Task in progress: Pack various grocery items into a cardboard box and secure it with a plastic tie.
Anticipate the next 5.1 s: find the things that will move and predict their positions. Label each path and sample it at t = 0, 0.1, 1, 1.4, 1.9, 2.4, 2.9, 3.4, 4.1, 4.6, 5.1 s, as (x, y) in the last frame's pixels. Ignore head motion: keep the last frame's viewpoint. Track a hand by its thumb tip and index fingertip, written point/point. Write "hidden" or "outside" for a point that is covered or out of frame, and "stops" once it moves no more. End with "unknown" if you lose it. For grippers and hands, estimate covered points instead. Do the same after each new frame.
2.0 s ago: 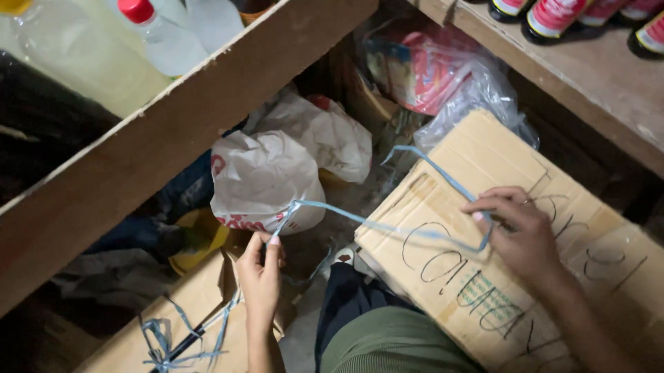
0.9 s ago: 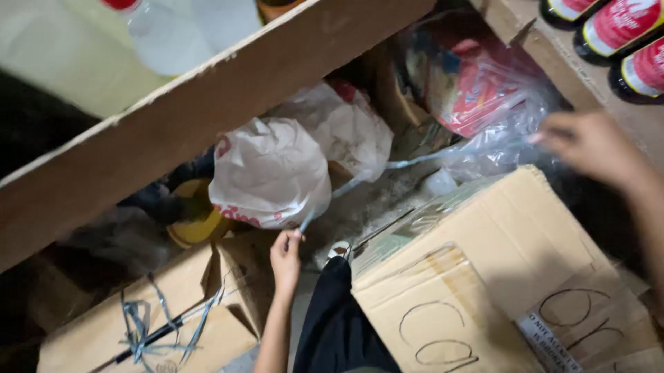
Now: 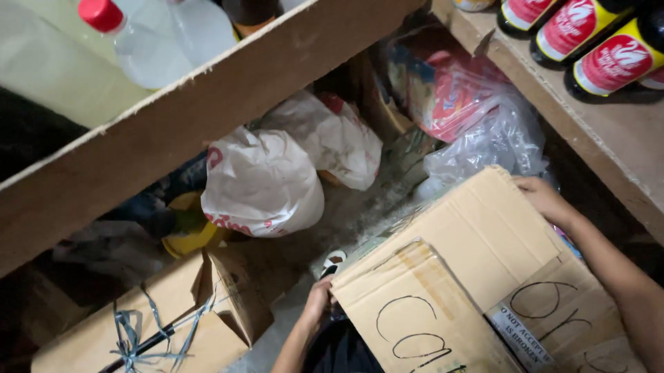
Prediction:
cardboard box with handwritten name: (488, 295) (485, 295) (483, 282) (494, 302) (504, 327) (495, 342) (499, 364) outside outside stops
left hand: (332, 283)/(336, 286) (332, 286)/(340, 286) (369, 266)/(374, 268) (365, 281)/(379, 277) (353, 295)/(370, 292) (363, 315)/(378, 312) outside/(384, 353) (378, 367)/(382, 354) outside outside outside
right hand: (508, 192)/(500, 193) (510, 186)/(501, 186) (531, 208)/(519, 210) (535, 221)/(523, 223) (502, 217)/(495, 221) (496, 221)/(493, 228) (533, 280)/(525, 278) (550, 290)/(542, 283) (560, 290)/(549, 274) unknown

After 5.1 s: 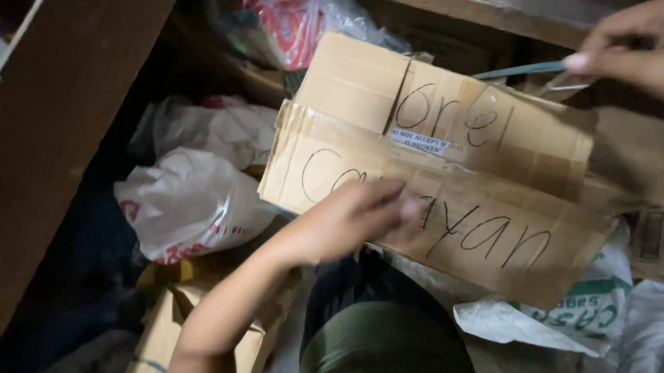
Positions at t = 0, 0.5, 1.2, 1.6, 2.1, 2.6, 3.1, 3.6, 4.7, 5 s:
blue plastic tie: (524, 70) (403, 236) (480, 191) (459, 236) (444, 239) (464, 203) (465, 148) (518, 115) (452, 152) (453, 146)
left hand: (412, 200)/(407, 219) (502, 149)/(503, 158) (544, 160)/(489, 168) (558, 202)/(531, 203) (518, 236)/(496, 217) (525, 156)/(502, 153) (500, 38)/(475, 70) outside (454, 83)/(452, 77) (465, 66)/(465, 75)

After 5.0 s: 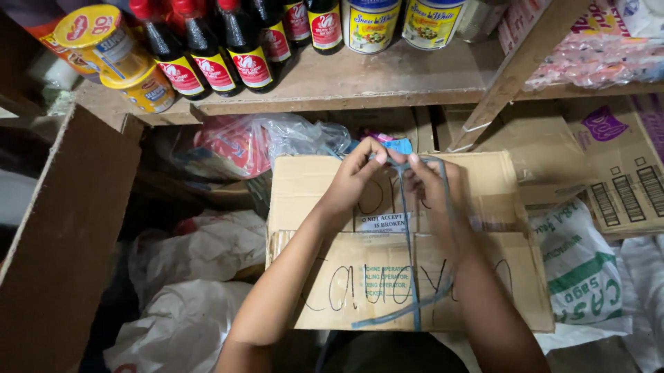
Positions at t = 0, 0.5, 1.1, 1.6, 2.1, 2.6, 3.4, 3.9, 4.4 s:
blue plastic tie: (406, 212) (391, 200) (392, 203) (392, 231) (384, 215) (393, 221) (402, 232) (425, 239) (433, 241)
left hand: (387, 154)/(390, 159) (384, 167)/(381, 165) (387, 180)/(388, 181) (383, 189)/(377, 193) (385, 170)/(384, 166) (379, 172)/(379, 168) (424, 159)/(417, 158) (435, 178)/(423, 168) (423, 222)/(422, 209)
right hand: (416, 156)/(401, 167) (486, 137)/(466, 139) (438, 144)/(431, 140) (377, 209)/(385, 208) (362, 249)/(366, 250) (415, 321)/(414, 315) (427, 319)/(426, 318) (508, 350)/(503, 338) (549, 322)/(546, 327)

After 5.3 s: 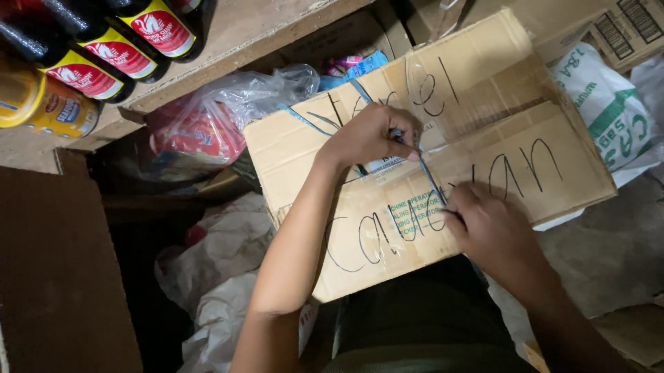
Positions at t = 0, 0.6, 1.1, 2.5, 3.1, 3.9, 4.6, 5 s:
blue plastic tie: (426, 174) (430, 171) (435, 168) (411, 155) (415, 157) (413, 152) (420, 158) (401, 146)
left hand: (417, 161)/(408, 148) (415, 159)/(408, 140) (418, 132)/(419, 124) (410, 106)/(409, 112) (409, 105)/(411, 105) (411, 95)/(409, 98) (402, 88)/(401, 103) (385, 90)/(391, 101)
right hand: (443, 217)/(458, 205) (474, 131)/(469, 137) (454, 152)/(458, 159) (419, 133)/(413, 139) (427, 134)/(424, 122) (442, 162)/(437, 152) (445, 125)/(436, 133) (413, 160)/(417, 160)

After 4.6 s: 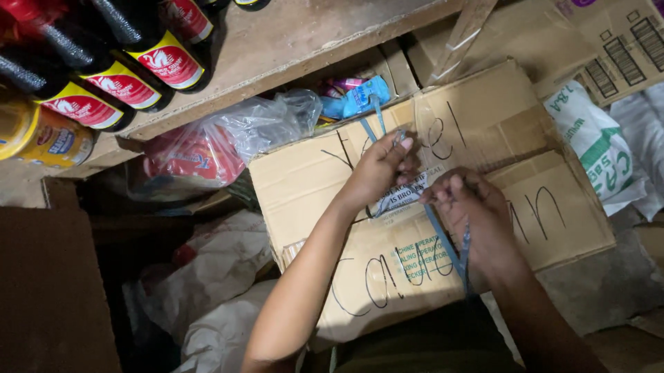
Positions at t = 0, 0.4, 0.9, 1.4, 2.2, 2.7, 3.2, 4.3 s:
blue plastic tie: (430, 210) (411, 196) (429, 197) (428, 203) (421, 205) (420, 203) (423, 199) (413, 197)
left hand: (413, 141)/(412, 155) (396, 140)/(401, 150) (435, 177)/(430, 171) (477, 176)/(483, 155) (412, 207)/(412, 186) (418, 200)/(419, 187) (418, 198)/(415, 197) (410, 194)/(401, 192)
right hand: (456, 181)/(447, 187) (423, 213)/(426, 213) (418, 202)/(423, 195) (421, 200)/(417, 205) (415, 200)/(413, 200) (413, 200)/(414, 199) (417, 198)/(431, 186) (423, 209)/(426, 201)

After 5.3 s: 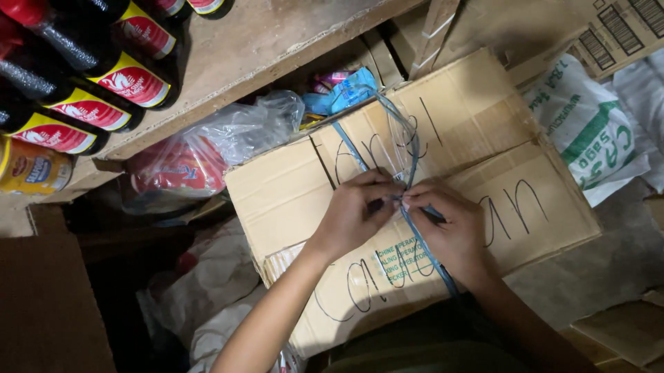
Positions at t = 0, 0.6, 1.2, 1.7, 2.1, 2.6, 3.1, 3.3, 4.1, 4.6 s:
blue plastic tie: (403, 199) (402, 198) (397, 193) (396, 190) (393, 194) (385, 203) (389, 208) (389, 206) (388, 209) (387, 213)
left hand: (393, 209)/(402, 191) (394, 204)/(397, 196) (393, 203)/(395, 202) (393, 203)/(393, 202) (385, 212)/(389, 204) (372, 200)/(380, 190) (372, 204)/(378, 192) (377, 200)/(378, 193) (371, 215)/(378, 202) (381, 218)/(371, 218)
right hand: (409, 205)/(414, 201) (408, 207)/(411, 202) (395, 219)/(403, 199) (400, 213)/(402, 209) (399, 216)/(397, 206) (402, 234)/(402, 225) (404, 243)/(409, 233) (399, 243)/(404, 231) (398, 249)/(399, 237) (392, 251)/(395, 240)

